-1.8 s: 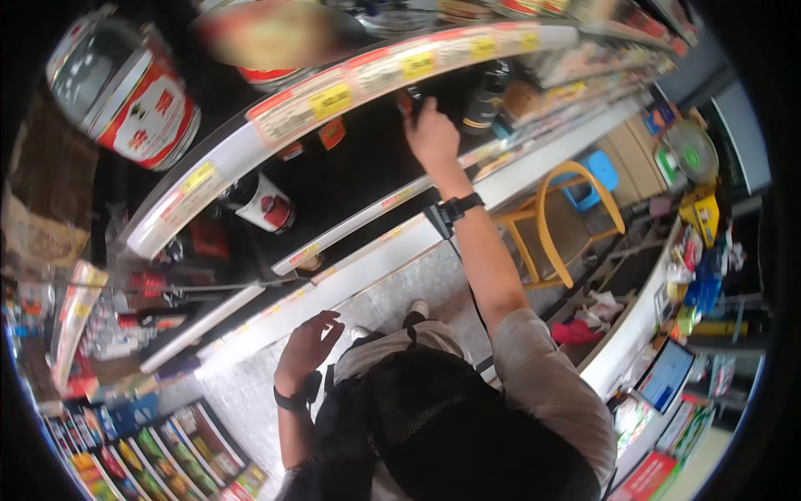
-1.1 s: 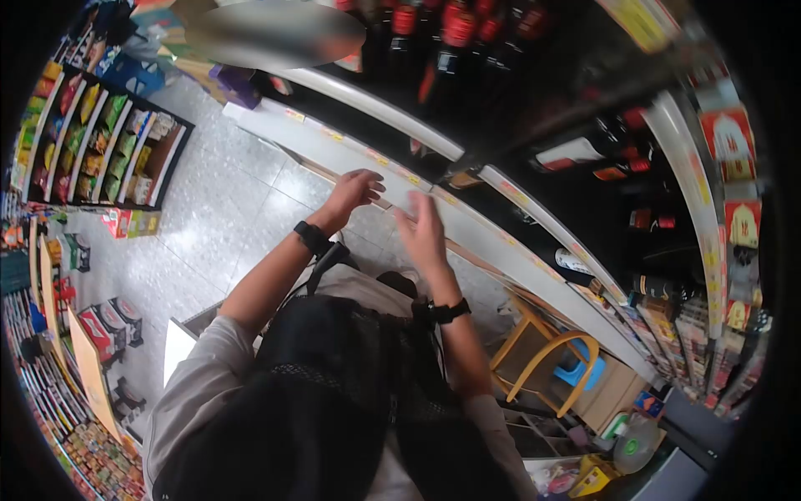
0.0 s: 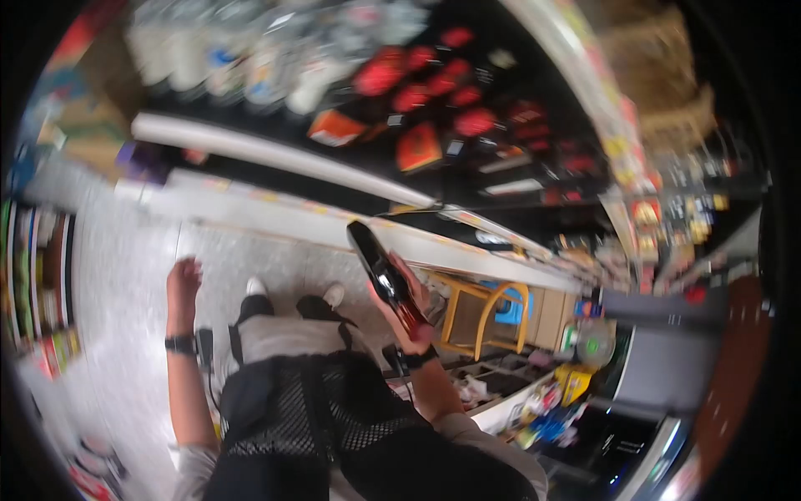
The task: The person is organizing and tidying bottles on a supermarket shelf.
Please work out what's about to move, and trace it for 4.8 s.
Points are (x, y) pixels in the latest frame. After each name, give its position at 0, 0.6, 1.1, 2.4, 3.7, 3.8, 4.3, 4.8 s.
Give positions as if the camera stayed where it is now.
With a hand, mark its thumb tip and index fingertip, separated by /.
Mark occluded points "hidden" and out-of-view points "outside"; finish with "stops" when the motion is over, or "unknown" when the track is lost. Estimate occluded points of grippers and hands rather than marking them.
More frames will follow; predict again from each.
dark flat liquor bottle with red cap and red label: (386, 276) (562, 221) (555, 194) hidden hidden hidden hidden hidden
flat liquor bottle with red cap and orange label: hidden hidden hidden (298, 251) (536, 193) (536, 198) hidden hidden
left hand: (184, 258)/(194, 255) (255, 252)/(257, 243) (244, 272)/(253, 267) (180, 313)/(189, 309) (231, 262)/(238, 259) (221, 268)/(230, 264) (197, 303)/(206, 301) (184, 329)/(193, 325)
right hand: (380, 277)/(398, 250) (562, 214)/(569, 220) (559, 196)/(574, 203) (300, 257)/(307, 228) (526, 196)/(547, 192) (531, 213)/(556, 213) (304, 176)/(311, 163) (295, 124)/(319, 119)

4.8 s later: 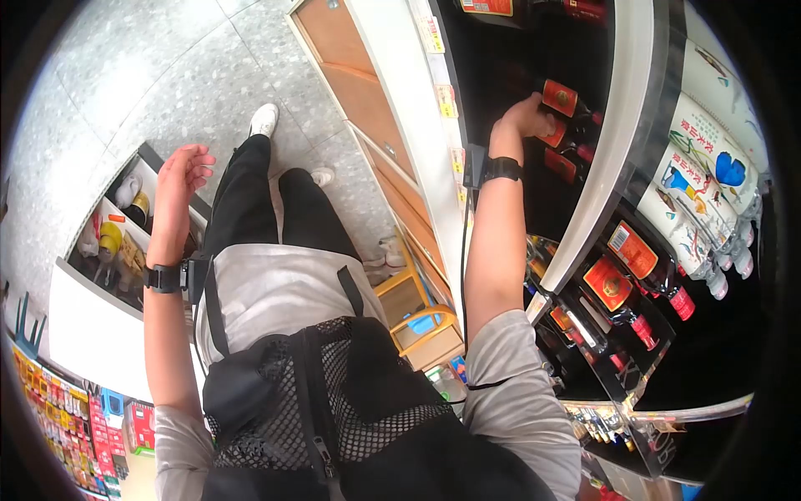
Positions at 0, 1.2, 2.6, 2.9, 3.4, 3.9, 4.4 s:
flat liquor bottle with red cap and orange label: (554, 132) (540, 147) (548, 140) (549, 133) hidden hidden hidden
left hand: (191, 143)/(207, 147) (210, 142)/(223, 147) (228, 152)/(239, 157) (222, 151)/(234, 156) (227, 146)/(235, 152) (246, 188)/(232, 186) (256, 213)/(246, 203)
right hand: (537, 94)/(549, 116) (534, 123)/(544, 149) (545, 115)/(554, 153) (546, 110)/(555, 144) (549, 143)/(555, 156) (298, 280)/(300, 276) (311, 293)/(304, 287)

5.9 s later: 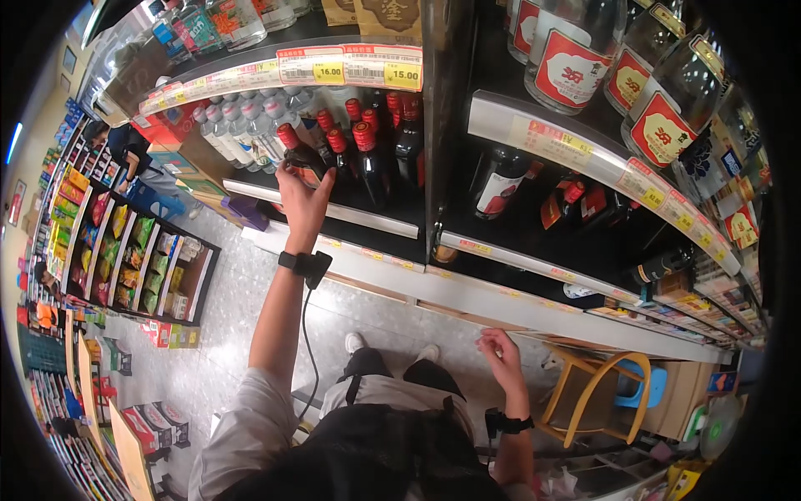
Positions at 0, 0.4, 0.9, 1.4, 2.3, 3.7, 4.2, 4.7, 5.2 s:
flat liquor bottle with red cap and orange barcode label: (303, 160) (279, 174) (287, 282) (336, 250) (378, 189) hidden hidden (355, 198) hidden
flat liquor bottle with red cap and orange label: (372, 169) (372, 169) (372, 169) (372, 169) (372, 169) (384, 171) (312, 266) (358, 220) (371, 204)
left hand: (334, 169)/(290, 157) (314, 177)/(278, 163) (288, 291)/(296, 268) (288, 293)/(285, 275) (270, 323)/(271, 320) (274, 288)/(276, 284) (260, 286)/(262, 282) (254, 326)/(255, 323) (253, 328)/(254, 325)
right hand: (481, 340)/(481, 331) (447, 334)/(448, 324) (295, 318)/(306, 269) (324, 257)/(334, 239) (360, 196)/(383, 194) (369, 177)/(395, 175) (319, 269)/(320, 252) (352, 224)/(363, 209) (366, 210)/(380, 192)

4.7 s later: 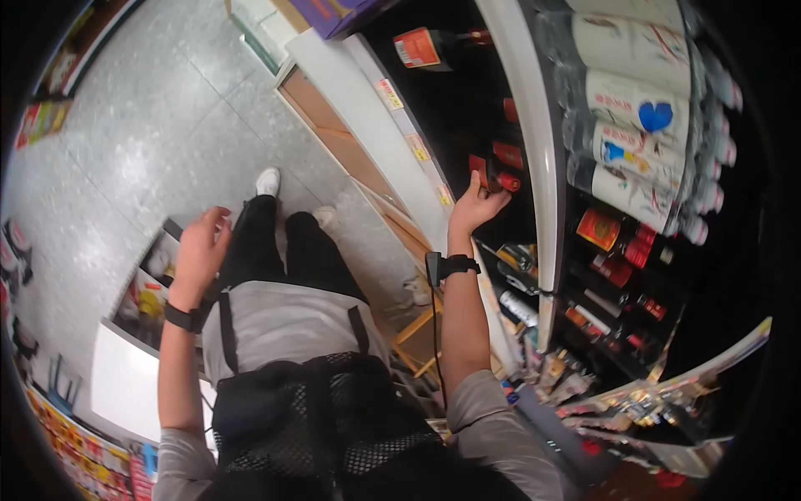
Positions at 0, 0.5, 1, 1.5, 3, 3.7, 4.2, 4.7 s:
flat liquor bottle with red cap and orange label: (488, 175) (505, 166) (506, 165) (505, 166) hidden hidden hidden hidden
left hand: (227, 220)/(226, 211) (221, 221)/(220, 212) (232, 221)/(230, 213) (237, 215)/(236, 206) (438, 172)/(446, 163) (668, 246)/(677, 242) unknown
right hand: (477, 170)/(502, 172) (495, 164)/(524, 170) (494, 165)/(527, 171) (496, 162)/(527, 167) (476, 305)/(477, 298) (505, 338)/(505, 335) (490, 347)/(490, 345) (487, 342)/(489, 339)

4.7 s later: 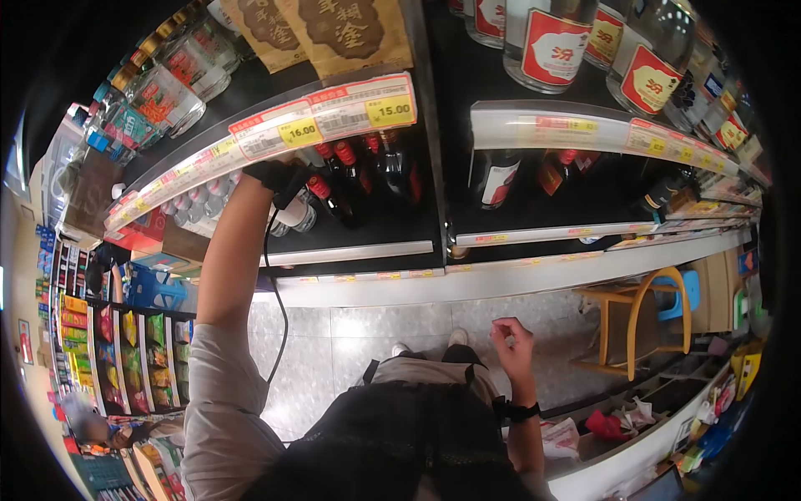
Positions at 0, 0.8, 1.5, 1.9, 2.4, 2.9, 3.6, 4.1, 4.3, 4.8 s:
flat liquor bottle with red cap and orange barcode label: hidden hidden (310, 306) (326, 340) (370, 249) (378, 234) hidden hidden hidden hidden
right hand: (495, 326)/(498, 321) (474, 327)/(477, 321) (356, 333)/(354, 305) (337, 336)/(328, 323) (360, 257)/(366, 247) (366, 245)/(385, 218) (379, 258)/(391, 251) (493, 286)/(497, 285) (548, 237)/(560, 228) (497, 201)/(531, 162)

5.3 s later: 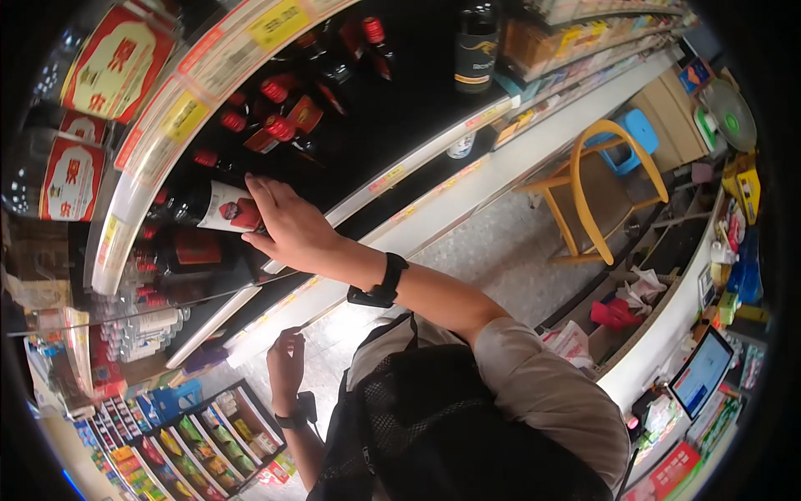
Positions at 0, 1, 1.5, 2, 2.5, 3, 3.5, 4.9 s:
flat liquor bottle with red cap and orange label: (297, 140) (300, 139) (280, 152) (291, 154) (271, 167) (271, 167) (271, 167) hidden
left hand: (298, 335)/(297, 327) (312, 327)/(310, 321) (306, 330)/(304, 324) (303, 330)/(301, 325) (301, 326)/(299, 320) (303, 332)/(301, 327) (306, 330)/(304, 325) (255, 398)/(246, 385)
right hand: (251, 229)/(254, 175) (286, 106)/(311, 84) (264, 125)/(289, 102) (277, 162)/(285, 135) (274, 176)/(286, 126) (232, 70)/(230, 63) (224, 98)/(229, 89) (253, 374)/(249, 364)

